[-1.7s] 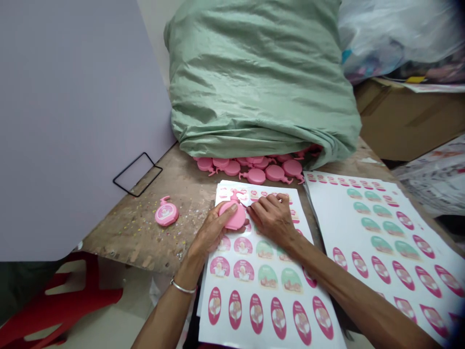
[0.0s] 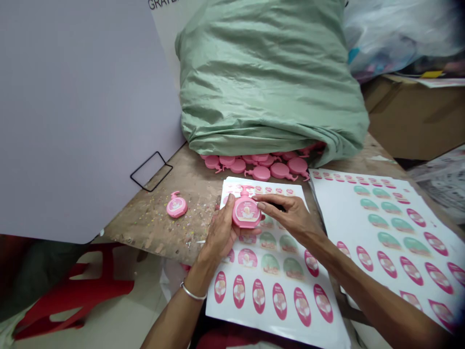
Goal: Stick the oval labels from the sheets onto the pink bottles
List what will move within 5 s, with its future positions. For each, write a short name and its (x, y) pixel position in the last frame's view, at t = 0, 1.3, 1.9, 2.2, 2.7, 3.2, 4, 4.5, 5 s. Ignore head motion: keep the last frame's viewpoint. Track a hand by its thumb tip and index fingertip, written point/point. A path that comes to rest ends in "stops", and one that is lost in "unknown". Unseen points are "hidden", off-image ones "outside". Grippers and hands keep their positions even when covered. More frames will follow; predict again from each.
pink pump bottle: (246, 212) (245, 210) (210, 217) (183, 198) (189, 187) stops
pink pump bottle: hidden hidden hidden hidden (236, 201) (238, 225) (228, 222) (221, 220) (232, 217)
small black blade tool: (277, 206) (272, 204) (278, 177) (272, 185) (261, 200) (264, 213) (264, 219) (261, 223) (277, 212)
pink oval label: (247, 211) (245, 209) (211, 216) (182, 198) (188, 186) stops
left hand: (235, 195)/(249, 196) (236, 193)/(250, 194) (216, 208)/(217, 209) (189, 194)/(183, 187) (239, 196)/(233, 189) (246, 217)/(245, 212) (234, 210)/(234, 203) (217, 205)/(232, 208) (229, 207)/(229, 206)
right hand: (257, 203)/(253, 200) (253, 202)/(250, 198) (261, 181)/(268, 170) (257, 172)/(264, 168) (247, 206)/(248, 197) (260, 211)/(262, 215) (256, 218)/(263, 221) (254, 224)/(260, 224) (266, 212)/(272, 213)

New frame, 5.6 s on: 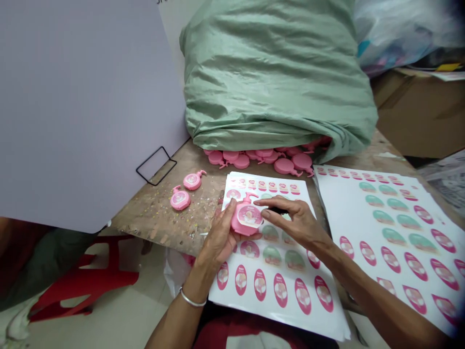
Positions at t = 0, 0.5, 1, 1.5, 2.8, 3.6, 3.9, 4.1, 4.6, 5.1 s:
pink pump bottle: (247, 218) (245, 217) (244, 217) (244, 216) (244, 216) (214, 199) (210, 201) stops
pink pump bottle: hidden hidden hidden hidden hidden (272, 166) (251, 226) (227, 218) (224, 200) (225, 200)
small black blade tool: (277, 210) (271, 210) (269, 209) (269, 209) (279, 192) (277, 159) (257, 212) (253, 204) (245, 191) (242, 193)
left hand: (239, 201)/(247, 201) (233, 198)/(246, 199) (230, 196)/(247, 198) (230, 197)/(248, 197) (255, 220)/(251, 202) (221, 192)/(224, 194) (247, 234)/(255, 210) (236, 220)/(234, 218) (229, 192)/(227, 190) (227, 193)/(228, 189)
right hand: (261, 211)/(254, 204) (255, 211)/(251, 205) (254, 211)/(250, 205) (255, 211)/(251, 205) (253, 207)/(260, 181) (266, 179)/(270, 161) (248, 234)/(245, 224) (247, 193)/(246, 199) (245, 189)/(246, 192) (239, 192)/(243, 194)

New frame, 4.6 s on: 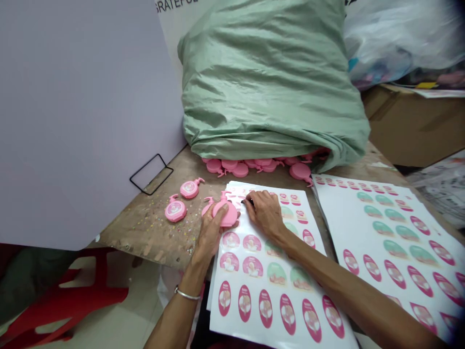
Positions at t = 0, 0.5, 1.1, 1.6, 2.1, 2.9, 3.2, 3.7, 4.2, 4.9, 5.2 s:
pink pump bottle: (225, 213) (227, 213) (226, 213) (241, 241) (238, 228) (245, 233) (246, 233) (246, 230) (254, 235) (188, 219) (182, 235)
small black blade tool: (246, 202) (244, 204) (246, 202) (244, 196) (271, 211) (269, 223) (269, 223) (270, 222) (258, 204) (242, 199) (257, 203)
pink oval label: hidden hidden hidden (232, 205) (243, 219) (246, 234) (247, 234) (247, 232) (254, 235) hidden hidden
left hand: (231, 205)/(229, 201) (230, 205)/(229, 201) (227, 205)/(226, 201) (248, 233)/(249, 223) (232, 212)/(241, 211) (235, 215)/(249, 213) (236, 213)/(251, 214) (239, 212)/(252, 214) (267, 255)/(260, 230) (216, 222)/(212, 204) (207, 206)/(207, 198)
right hand: (247, 200)/(248, 203) (241, 204)/(245, 205) (241, 203)/(247, 202) (235, 202)/(245, 202) (253, 213)/(250, 210) (255, 229)/(250, 222) (254, 228)/(250, 221) (255, 226)/(250, 219) (245, 232)/(253, 193) (233, 202)/(233, 197) (248, 204)/(247, 203)

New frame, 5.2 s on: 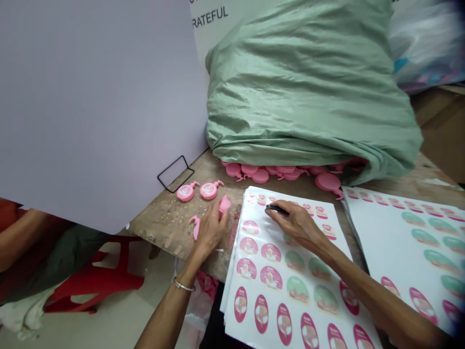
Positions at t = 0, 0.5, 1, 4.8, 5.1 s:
pink pump bottle: (209, 191) (209, 191) (198, 197) hidden hidden
pink pump bottle: (224, 206) (210, 207) (205, 213) hidden hidden
pink pump bottle: (201, 229) (201, 229) (201, 229) hidden outside
small black blade tool: (278, 209) (235, 199) (210, 194) hidden hidden
pink oval label: (209, 190) (209, 190) (198, 196) hidden hidden
left hand: (225, 207)/(225, 200) (187, 197)/(191, 200) (184, 184)/(192, 188) unknown
right hand: (268, 209)/(266, 208) (227, 205)/(226, 197) (210, 224)/(207, 193) unknown

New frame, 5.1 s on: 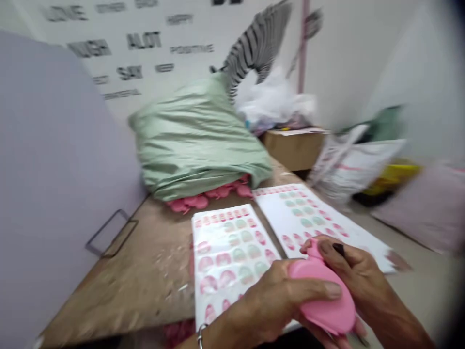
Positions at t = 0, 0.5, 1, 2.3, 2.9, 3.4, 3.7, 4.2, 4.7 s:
pink pump bottle: (322, 295) (186, 266) (191, 254) (200, 267) (199, 268) (203, 263) stops
small black blade tool: (339, 249) (275, 228) (270, 225) (217, 239) (219, 222) (219, 242) stops
pink oval label: (203, 248) (203, 248) (203, 248) (202, 247) (198, 221) (201, 259) stops
left hand: (341, 297)/(352, 317) (188, 254)/(190, 244) (192, 244)/(191, 241) (201, 256)/(202, 254) (200, 257)/(202, 253) (190, 251)/(201, 246) (189, 251)/(201, 246) (188, 250)/(199, 244) (187, 250)/(197, 244)
right hand: (313, 240)/(303, 250) (271, 228)/(267, 230) (266, 228)/(264, 226) (211, 241)/(217, 241) (204, 219)/(213, 224) (208, 251)/(204, 249) stops

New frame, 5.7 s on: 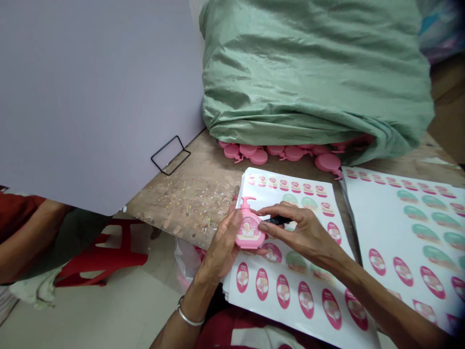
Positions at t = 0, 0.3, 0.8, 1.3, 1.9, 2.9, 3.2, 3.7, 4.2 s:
pink pump bottle: (249, 229) (242, 228) (224, 239) (148, 254) (137, 281) hidden hidden hidden hidden
pink pump bottle: hidden hidden hidden hidden (239, 165) (167, 262) (178, 262) (245, 246) (257, 242)
small black blade tool: (278, 220) (271, 212) (233, 203) (238, 180) (242, 161) (185, 272) (213, 268) (286, 223) (294, 229)
pink oval label: (249, 229) (242, 227) (224, 240) (149, 254) (138, 281) hidden hidden hidden hidden
left hand: (243, 211)/(253, 206) (253, 225)/(251, 209) (236, 252)/(234, 220) (143, 240)/(160, 229) (135, 263)/(152, 258) (145, 259)/(175, 240) (182, 254)/(189, 237) (247, 231)/(251, 226) (260, 229)/(263, 222)
right hand: (258, 223)/(255, 214) (262, 218)/(261, 201) (219, 218)/(222, 192) unknown

